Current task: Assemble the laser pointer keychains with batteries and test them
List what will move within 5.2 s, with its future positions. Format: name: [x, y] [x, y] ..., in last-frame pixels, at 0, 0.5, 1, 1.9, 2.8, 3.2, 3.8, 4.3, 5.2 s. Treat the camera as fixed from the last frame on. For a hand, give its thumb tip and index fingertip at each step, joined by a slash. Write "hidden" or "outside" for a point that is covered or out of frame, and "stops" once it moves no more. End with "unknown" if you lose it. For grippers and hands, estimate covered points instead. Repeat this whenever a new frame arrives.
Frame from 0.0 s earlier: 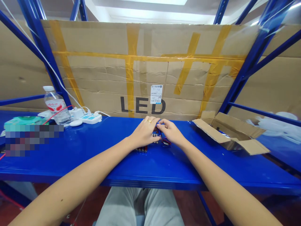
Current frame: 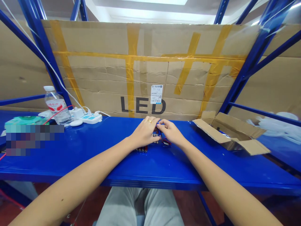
blue laser pointer: [159, 123] [153, 123] [153, 122] [149, 120] [153, 128] stops
blue keychain clip: hidden hidden hidden [161, 123] [160, 130] [159, 128] [160, 127] stops
left hand: [159, 136]/[162, 122] [156, 129]/[154, 113] [157, 130]/[154, 112] [152, 122]/[155, 120] [157, 129]/[156, 130] [157, 128]/[155, 130] [158, 129]/[157, 125] [157, 128]/[157, 128] [157, 127]/[158, 121]
right hand: [156, 125]/[158, 127] [163, 137]/[169, 141] [167, 151]/[167, 151] [161, 128]/[159, 122] [159, 130]/[159, 132] [158, 128]/[158, 131] [161, 128]/[159, 129] [160, 126]/[158, 125] [161, 126]/[161, 128]

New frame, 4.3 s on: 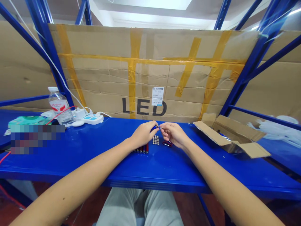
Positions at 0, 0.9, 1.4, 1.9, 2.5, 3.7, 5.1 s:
blue laser pointer: [155, 127] [156, 130] [155, 128] [156, 124] [159, 126] [162, 126] [161, 127]
left hand: [158, 129]/[158, 130] [158, 128]/[159, 123] [156, 126]/[156, 122] [154, 124]/[153, 123] [152, 116]/[156, 121] [135, 107]/[151, 110] [136, 107]/[153, 113]
right hand: [161, 127]/[160, 127] [162, 128]/[162, 129] [161, 129]/[160, 132] [166, 123]/[166, 127] [160, 127]/[160, 131] [163, 127]/[161, 127] [164, 128]/[161, 128]

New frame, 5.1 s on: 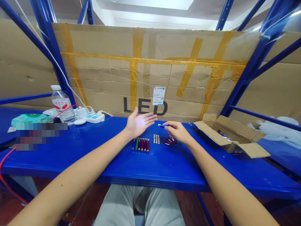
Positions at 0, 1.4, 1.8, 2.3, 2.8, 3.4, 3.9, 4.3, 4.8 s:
blue laser pointer: [162, 126] [167, 124] [168, 125] [167, 123] [168, 123] [158, 126] [157, 132] stops
left hand: [137, 106]/[154, 113] [139, 108]/[152, 114] [139, 109]/[152, 114] [140, 109]/[152, 115] [141, 109]/[153, 116] [156, 128]/[156, 128] [153, 132]/[154, 131] [153, 133]/[155, 133] [152, 132]/[153, 130]
right hand: [164, 127]/[162, 128] [168, 125]/[166, 127] [168, 126]/[166, 129] [168, 124]/[167, 127] [168, 123]/[166, 126] [159, 128]/[155, 126] [162, 133]/[158, 133] stops

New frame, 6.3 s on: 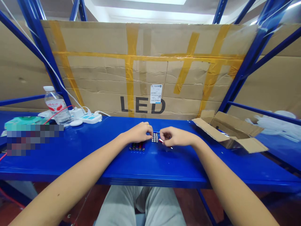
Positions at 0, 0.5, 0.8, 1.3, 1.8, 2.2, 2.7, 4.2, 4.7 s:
red laser pointer: [162, 141] [165, 131] [165, 130] [163, 129] stops
left hand: [151, 136]/[152, 139] [152, 140]/[153, 141] [151, 141]/[152, 142] [151, 139]/[152, 141] [150, 139]/[150, 140] [158, 128]/[160, 128] [155, 129]/[158, 129] [158, 131]/[158, 131] [158, 131]/[159, 132]
right hand: [166, 145]/[165, 142] [167, 133]/[169, 132] [166, 133]/[167, 130] [163, 133]/[162, 131] [163, 133]/[163, 131] [160, 133]/[159, 132] [161, 132]/[159, 130] [160, 134]/[159, 133] [160, 134]/[160, 132]

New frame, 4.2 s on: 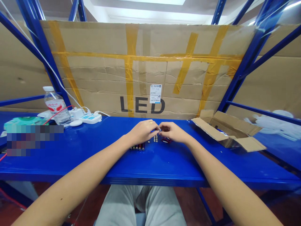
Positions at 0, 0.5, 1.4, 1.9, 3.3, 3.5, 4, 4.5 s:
left hand: [158, 131]/[158, 131] [157, 131]/[159, 131] [149, 142]/[149, 142] [157, 130]/[158, 131] [154, 127]/[155, 127] stops
right hand: [159, 133]/[159, 132] [159, 133]/[160, 132] [160, 134]/[160, 133] [157, 136]/[160, 134] [158, 128]/[154, 128] [158, 130]/[156, 127] [156, 129]/[157, 129] [158, 126]/[156, 130]

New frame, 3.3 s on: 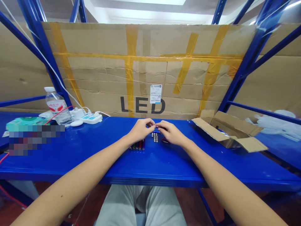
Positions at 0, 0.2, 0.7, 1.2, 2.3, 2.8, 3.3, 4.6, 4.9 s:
red laser pointer: [159, 127] [160, 128] [158, 128] [158, 127] [159, 128] [158, 128] [154, 122] [151, 125] [151, 126]
left hand: [154, 127]/[156, 127] [155, 127]/[156, 128] [155, 127]/[156, 129] [156, 127]/[156, 128] [156, 128]/[156, 129] [156, 128]/[156, 129] [149, 118]/[147, 120] [158, 126]/[156, 129] [157, 127]/[155, 129]
right hand: [159, 128]/[154, 129] [158, 130]/[157, 127] [156, 129]/[157, 130] [158, 127]/[157, 131] [157, 129]/[160, 130] [158, 128]/[158, 130] [165, 125]/[166, 129] [160, 125]/[162, 128] [159, 125]/[162, 128]

